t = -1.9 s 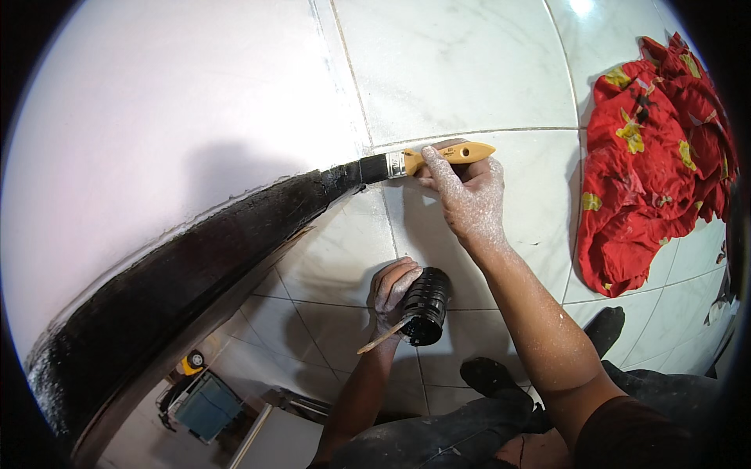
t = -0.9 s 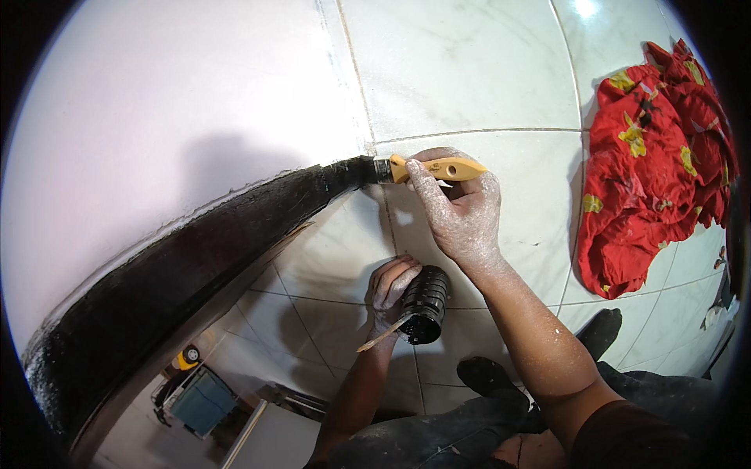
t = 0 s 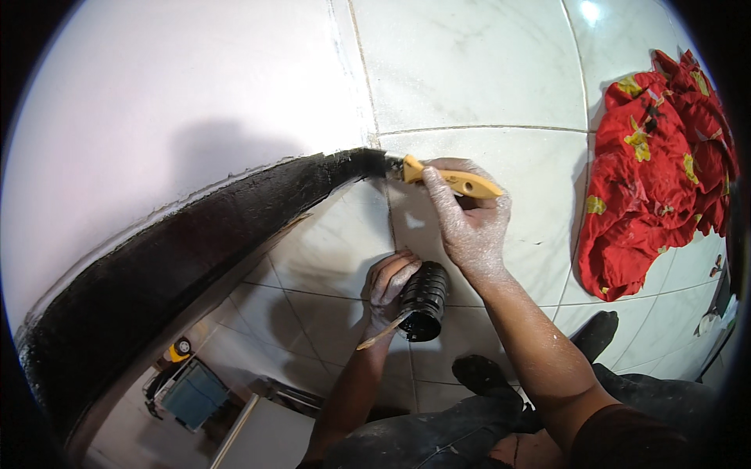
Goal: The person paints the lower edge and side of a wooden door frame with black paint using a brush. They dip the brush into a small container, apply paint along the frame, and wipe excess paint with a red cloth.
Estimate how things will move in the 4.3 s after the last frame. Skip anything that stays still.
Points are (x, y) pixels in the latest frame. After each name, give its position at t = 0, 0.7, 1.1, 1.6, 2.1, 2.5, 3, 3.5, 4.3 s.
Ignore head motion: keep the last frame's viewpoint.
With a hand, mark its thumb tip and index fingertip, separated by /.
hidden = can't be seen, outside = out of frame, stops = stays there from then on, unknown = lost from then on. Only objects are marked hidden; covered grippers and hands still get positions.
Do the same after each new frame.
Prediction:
paintbrush with yellow wooden handle: (422, 172) (552, 114) (589, 51) (613, 77) (576, 99) (450, 162) (426, 169) (431, 170) (414, 159)
small black paint can with stir stick: (424, 301) (421, 302) (420, 296) (420, 305) (444, 277) (454, 278) (458, 283) stops
left hand: (424, 279)/(419, 262) (430, 281)/(418, 258) (433, 287)/(410, 250) (449, 292)/(406, 262) (468, 267)/(433, 234) (463, 278)/(441, 228) (431, 289)/(430, 241) stops
right hand: (427, 177)/(429, 168) (582, 117)/(568, 110) (627, 69)/(608, 60) (649, 92)/(624, 87) (613, 103)/(593, 87) (460, 167)/(455, 153) (434, 167)/(427, 166) (438, 164)/(431, 163) (435, 149)/(423, 150)

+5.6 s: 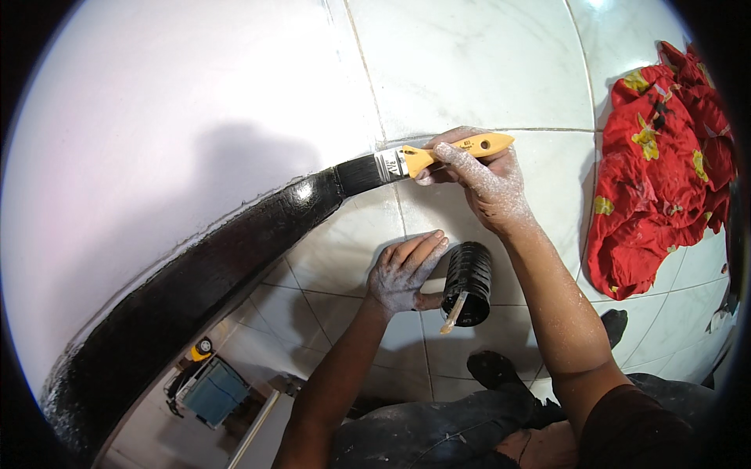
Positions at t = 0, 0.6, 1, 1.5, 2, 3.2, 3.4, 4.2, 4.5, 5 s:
right hand: (437, 149)/(428, 147) (440, 148)/(431, 147) (436, 148)/(429, 147) (437, 149)/(430, 148) (436, 147)/(431, 147) (435, 146)/(435, 147) (436, 146)/(436, 148) (429, 150)/(434, 150) (423, 168)/(430, 161) (420, 165)/(425, 161)

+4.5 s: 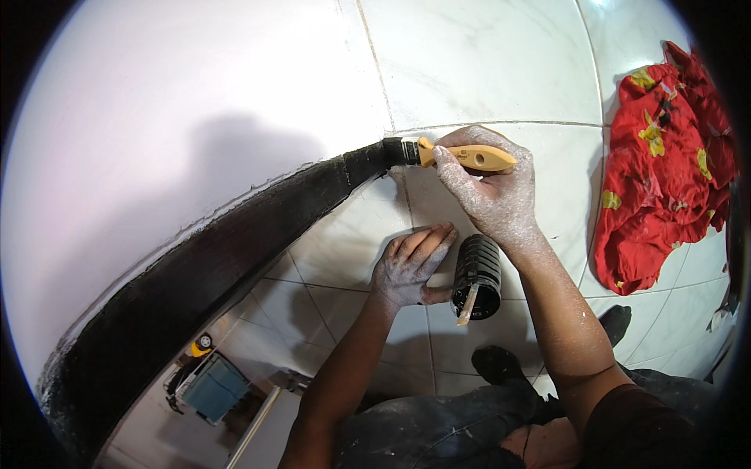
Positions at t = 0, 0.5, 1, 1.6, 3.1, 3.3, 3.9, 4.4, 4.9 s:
paintbrush with yellow wooden handle: (438, 154) (435, 153) (436, 153) (431, 160) (428, 159) (441, 154) (430, 160) (435, 171) (453, 155)
right hand: (434, 158)/(441, 151) (431, 155)/(435, 151) (437, 154)/(438, 149) (436, 160)/(435, 152) (435, 162)/(433, 151) (445, 161)/(443, 149) (437, 165)/(435, 152) (440, 173)/(436, 158) (452, 158)/(451, 152)

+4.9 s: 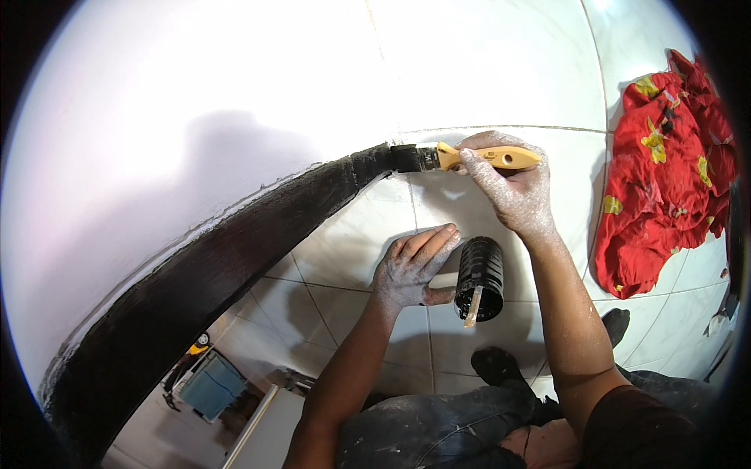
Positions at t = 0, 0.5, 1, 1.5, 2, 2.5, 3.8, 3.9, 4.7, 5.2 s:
paintbrush with yellow wooden handle: (458, 157) (522, 123) (686, 327) (697, 377) hidden hidden (643, 149) stops
small black paint can with stir stick: (480, 279) (480, 279) (480, 279) (473, 284) (531, 259) (611, 162) (586, 144) (595, 141) (598, 133) (598, 133)
red cloth with yellow pattern: (664, 171) (664, 171) (664, 171) (664, 171) (664, 171) (664, 171) (664, 171) (664, 171) (530, 375) (467, 306)
left hand: (458, 287)/(455, 235) (456, 282)/(457, 234) (456, 280)/(453, 224) (494, 269)/(468, 234) (539, 248)/(528, 199) (590, 170)/(594, 116) (597, 155)/(566, 107) (596, 152)/(564, 105) (467, 384)/(473, 360) (425, 283)/(395, 259)
right hand: (457, 160)/(456, 154) (537, 95)/(525, 84) (718, 204)/(691, 145) unknown

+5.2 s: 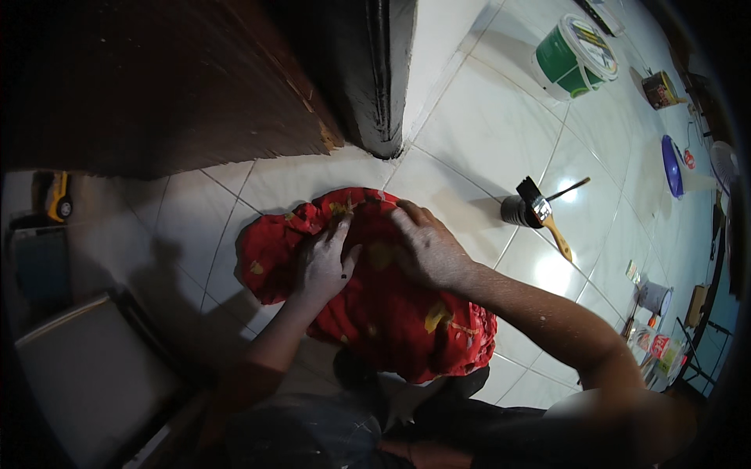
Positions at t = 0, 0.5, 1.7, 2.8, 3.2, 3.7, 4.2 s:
red cloth with yellow pattern: (375, 285) (373, 278) (368, 270) stops
left hand: (357, 246)/(349, 214) (373, 206)/(363, 175) (375, 183)/(369, 151) (372, 184)/(368, 153) (376, 183)/(369, 152) (376, 180)/(366, 149) (375, 178)/(363, 149)
right hand: (402, 247)/(395, 217) (404, 222)/(416, 184) (388, 206)/(394, 177) (390, 199)/(396, 164) (390, 193)/(399, 161) (384, 187)/(399, 161) (385, 188)/(398, 161)

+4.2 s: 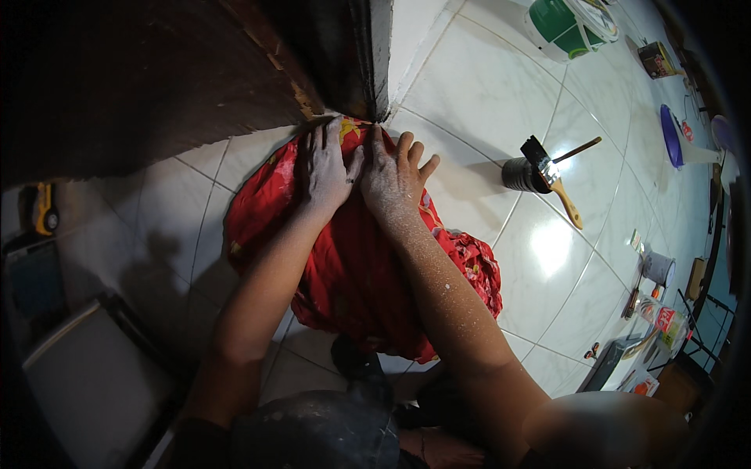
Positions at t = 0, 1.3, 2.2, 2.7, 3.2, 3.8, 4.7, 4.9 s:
red cloth with yellow pattern: (358, 249) (361, 258) (366, 255) (366, 261) (371, 245) (368, 244) (368, 246) (375, 246)
left hand: (358, 147)/(343, 116) (358, 158)/(358, 125) (374, 161)/(378, 128) (387, 177)/(386, 153) (382, 172)/(372, 142) (359, 179)/(363, 143) (358, 186)/(361, 150) (370, 185)/(364, 150)
right hand: (369, 157)/(383, 127) (386, 164)/(388, 134) (402, 170)/(404, 142) (416, 180)/(415, 162) (405, 124)/(404, 114) (380, 144)/(390, 122) (375, 153)/(379, 127) (387, 152)/(387, 127)

